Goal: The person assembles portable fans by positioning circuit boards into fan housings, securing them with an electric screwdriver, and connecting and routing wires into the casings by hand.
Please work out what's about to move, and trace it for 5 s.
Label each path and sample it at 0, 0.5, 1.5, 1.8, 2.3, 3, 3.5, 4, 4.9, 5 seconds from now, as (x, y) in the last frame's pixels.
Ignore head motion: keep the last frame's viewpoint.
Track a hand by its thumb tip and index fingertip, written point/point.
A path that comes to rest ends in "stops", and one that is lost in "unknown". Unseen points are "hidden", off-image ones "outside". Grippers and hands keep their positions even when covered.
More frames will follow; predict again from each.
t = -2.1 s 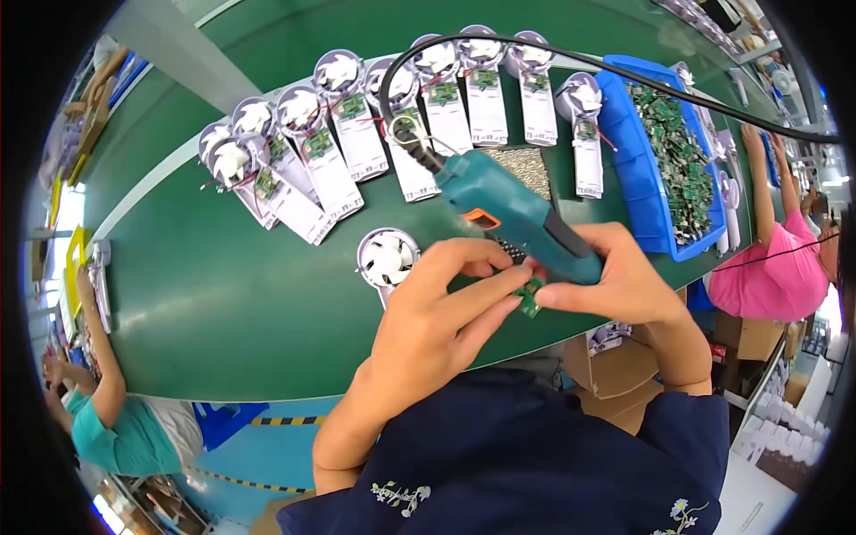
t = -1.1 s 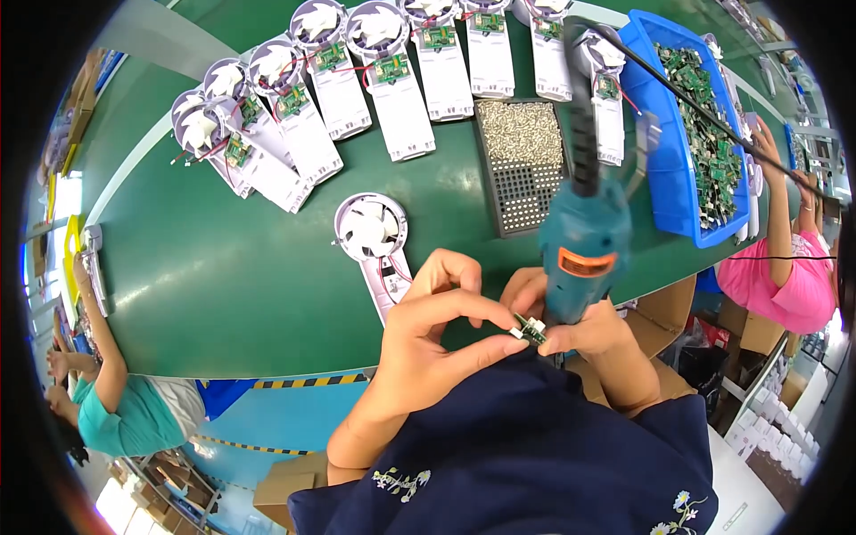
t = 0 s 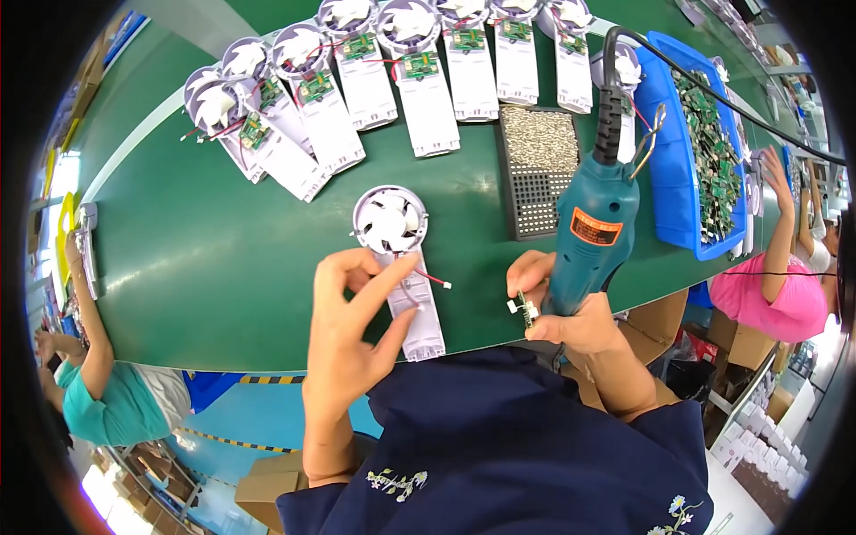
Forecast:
teal electric screwdriver: (591, 238) (471, 253) (423, 207) (411, 211) (386, 223) (733, 246) (722, 236) (725, 272) (602, 382) (631, 347)
lilac portable fan housing: (403, 267) (387, 267) (385, 269) (387, 268) (404, 268) (450, 242) (479, 234) (462, 240) (460, 244) (457, 246)
small green circuit board: (526, 309) (463, 290) (424, 271) (419, 277) (394, 282) (439, 265) (455, 262) (462, 255) (482, 249) (478, 251)
left hand: (402, 310)/(411, 260) (389, 264)/(383, 250) (397, 271)/(388, 259) (394, 276)/(389, 265) (397, 292)/(392, 264) (434, 281)/(430, 247) (455, 274)/(454, 241) (458, 268)/(457, 237) (467, 267)/(470, 233) (468, 268)/(469, 235)
right hand: (522, 342)/(518, 282) (464, 308)/(468, 256) (428, 270)/(440, 254) (420, 273)/(434, 258) (412, 275)/(425, 252) (751, 318)/(677, 211) (738, 305)/(662, 201) (744, 347)/(686, 241) (655, 394)/(567, 298) (677, 393)/(592, 298)

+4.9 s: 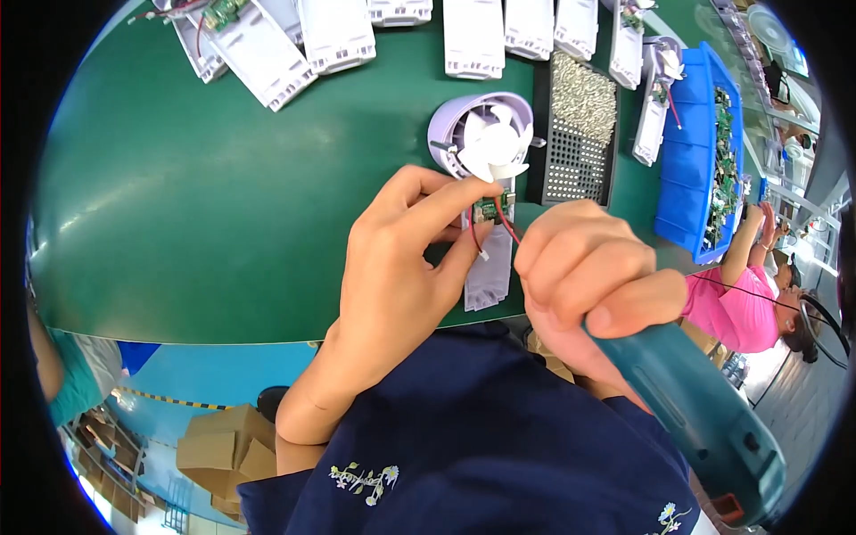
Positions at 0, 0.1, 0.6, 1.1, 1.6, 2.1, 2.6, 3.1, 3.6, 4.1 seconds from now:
teal electric screwdriver: (669, 388) (690, 352) (511, 170) (495, 160) (553, 147) (554, 149) (558, 144) (565, 163) (480, 162) (561, 156)
lilac portable fan housing: (487, 198) (483, 200) (491, 219) (470, 228) (469, 207) (97, 132) (130, 58) hidden hidden hidden
small green circuit board: (492, 207) (487, 209) (496, 232) (475, 243) (472, 213) (91, 129) (129, 52) hidden hidden hidden
lilac portable fan housing: hidden hidden hidden hidden (66, 233) (66, 233) (66, 233) (93, 179) (151, 191) (192, 214)
lilac portable fan housing: hidden hidden hidden hidden hidden hidden hidden (60, 214) (100, 209) (131, 226)
left hand: (477, 226)/(493, 186) (478, 228)/(491, 189) (414, 236)/(421, 202) (424, 250)/(421, 216) (450, 235)/(465, 192) (148, 138)/(140, 106) (152, 58)/(152, 36) (88, 212)/(55, 220) (146, 241)/(103, 231) (175, 276)/(152, 259)
right hand: (705, 400)/(651, 293) (714, 399)/(669, 297) (477, 244)/(469, 200) (462, 249)/(455, 217) (495, 238)/(501, 213) (499, 233)/(497, 224) (521, 200)/(515, 198) (506, 235)/(502, 236) (456, 248)/(441, 238) (536, 236)/(518, 224)

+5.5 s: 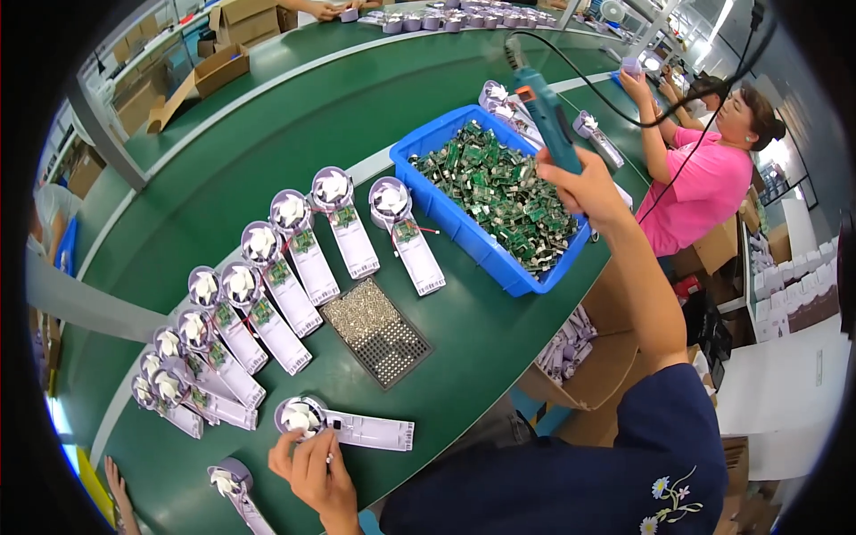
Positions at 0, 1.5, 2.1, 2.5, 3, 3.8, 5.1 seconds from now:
teal electric screwdriver: (548, 123) (342, 397) (343, 408) (352, 342) (325, 417) (317, 384) (322, 370)
small green circuit board: hidden (358, 445) (362, 446) (354, 402) (346, 413) (334, 429) (332, 433)
left hand: (331, 443)/(326, 438) (361, 455)/(347, 444) (364, 454)/(357, 447) (328, 442)/(316, 440) (320, 437)/(301, 426) (326, 438)/(306, 428) (323, 440)/(306, 433)
right hand: (538, 173)/(539, 167) (368, 445)/(369, 439) (371, 455)/(359, 436) (369, 419)/(354, 392) (371, 428)/(336, 409) (339, 427)/(344, 412) (333, 429)/(339, 412)

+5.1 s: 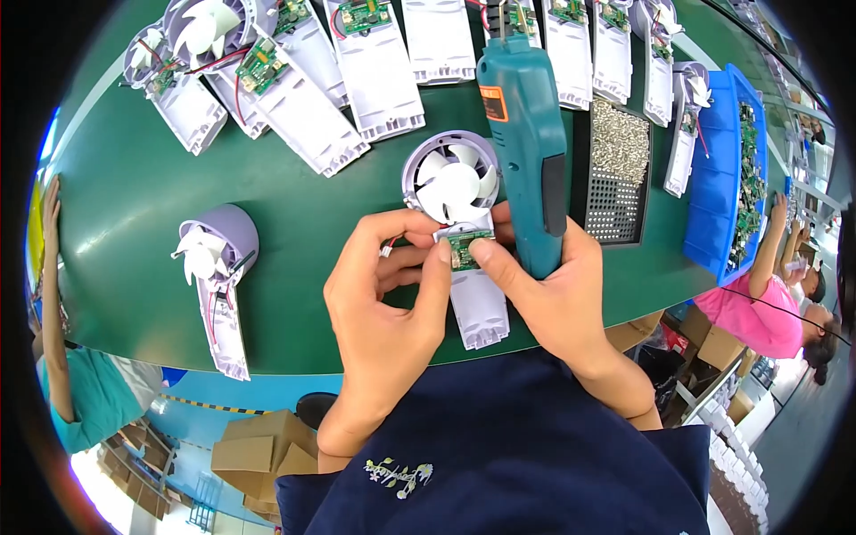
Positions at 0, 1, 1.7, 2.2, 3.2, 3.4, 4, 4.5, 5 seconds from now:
teal electric screwdriver: (528, 158) (530, 155) (480, 165) (764, 283) (756, 315) (746, 369) (701, 373) (709, 374) (741, 323)
lilac portable fan housing: (464, 238) (463, 239) (439, 239) (514, 241) (520, 240) (534, 236) stops
small green circuit board: (469, 249) (469, 249) (446, 249) (520, 247) (526, 248) (539, 245) (546, 247) (550, 247) (538, 239)
left hand: (443, 249)/(428, 224) (446, 253)/(430, 238) (445, 268)/(441, 227) (517, 268)/(522, 233) (521, 270)/(527, 235) (532, 269)/(540, 231) (538, 265)/(548, 233) (543, 267)/(552, 235) (541, 279)/(558, 243)
right hand: (479, 245)/(494, 224) (474, 240)/(496, 231) (473, 259)/(493, 225) (769, 341)/(746, 258) (750, 369)/(734, 273) (750, 419)/(730, 349) (700, 440)/(669, 358) (709, 441)/(677, 354) (765, 383)/(721, 304)

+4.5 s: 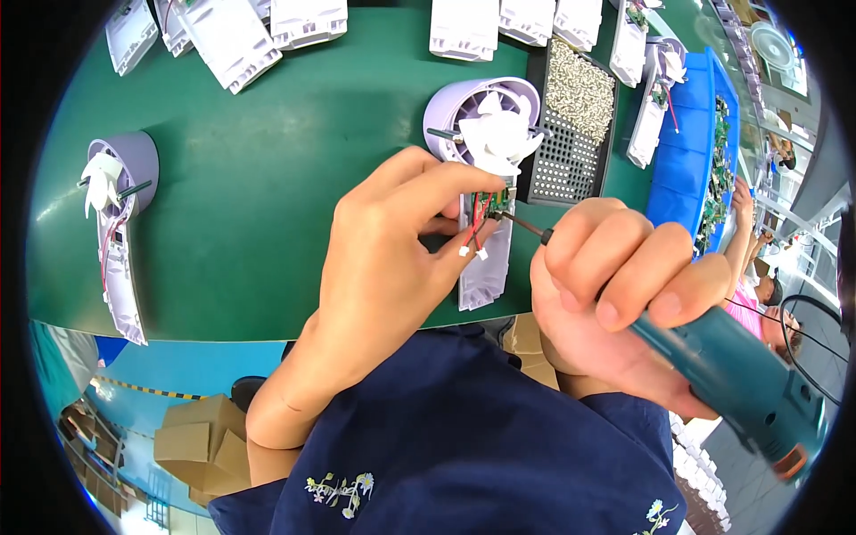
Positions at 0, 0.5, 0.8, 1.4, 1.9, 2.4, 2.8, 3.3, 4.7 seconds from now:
teal electric screwdriver: (709, 350) (739, 288) (737, 289) (730, 250) (735, 308) (723, 337) (697, 372) (686, 361) (585, 171)
small green circuit board: (491, 202) (477, 190) (487, 193) (484, 196) (485, 201) (488, 200) (491, 198) (486, 198) (481, 219)
left hand: (482, 225)/(493, 184) (478, 240)/(501, 191) (474, 231)/(495, 209) (479, 240)/(483, 218) (477, 237)/(491, 193) (469, 221)/(485, 188) (475, 223)/(483, 191) (473, 216)/(480, 180) (446, 214)/(449, 186)
right hand: (705, 439)/(670, 321) (763, 366)/(720, 258) (763, 373)/(723, 259) (767, 300)/(715, 231) (748, 378)/(712, 282) (724, 399)/(684, 306) (654, 353)/(640, 320) (711, 409)/(689, 307) (501, 246)/(502, 217)

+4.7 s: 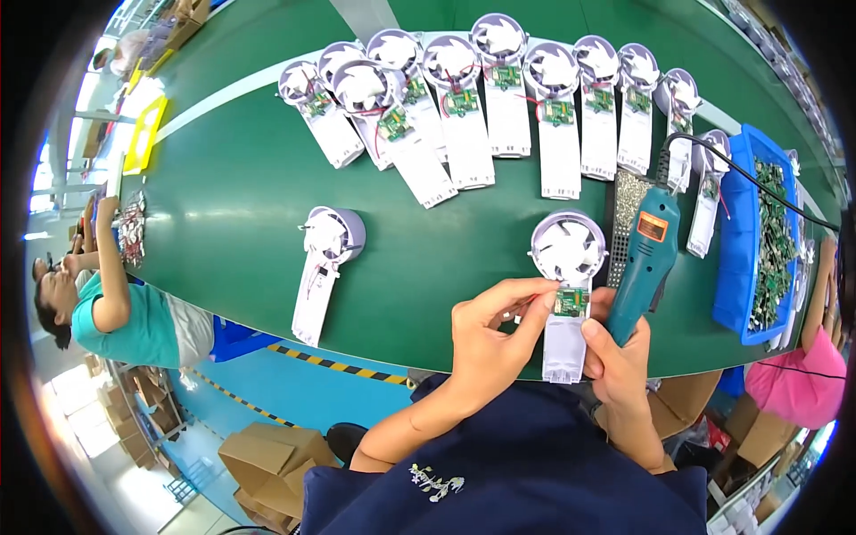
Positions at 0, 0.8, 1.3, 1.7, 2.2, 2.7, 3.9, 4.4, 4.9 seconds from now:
teal electric screwdriver: (645, 265) (634, 259) (650, 264) (708, 274) (772, 244) (717, 288) (622, 267) (624, 234) (590, 244)
lilac portable fan housing: (568, 292) (435, 72) (462, 59) stops
small green circuit board: (571, 302) (438, 65) (461, 52) (461, 52) (461, 52) (461, 52) (461, 52) hidden hidden
lilac portable fan housing: (322, 272) (322, 272) (322, 272) (352, 271) (372, 270) (521, 291) (530, 296) (535, 296) (537, 298)
small green circuit board: hidden hidden hidden hidden hidden (637, 324) (535, 320) (555, 304) (539, 305)
left hand: (548, 298)/(551, 279) (408, 73)/(405, 63) (311, 283)/(305, 239) (325, 270)/(322, 245) (352, 266)/(352, 266) (498, 301)/(507, 292) (534, 338)/(546, 299) (518, 303)/(520, 291) (519, 305)/(521, 289)
right hand: (585, 321)/(589, 303) (593, 296)/(587, 286) (592, 303)/(588, 287) (681, 329)/(683, 313) (767, 282)/(780, 268) (647, 326)/(663, 299) (558, 335)/(582, 301) (575, 301)/(587, 277) (555, 305)/(570, 290)

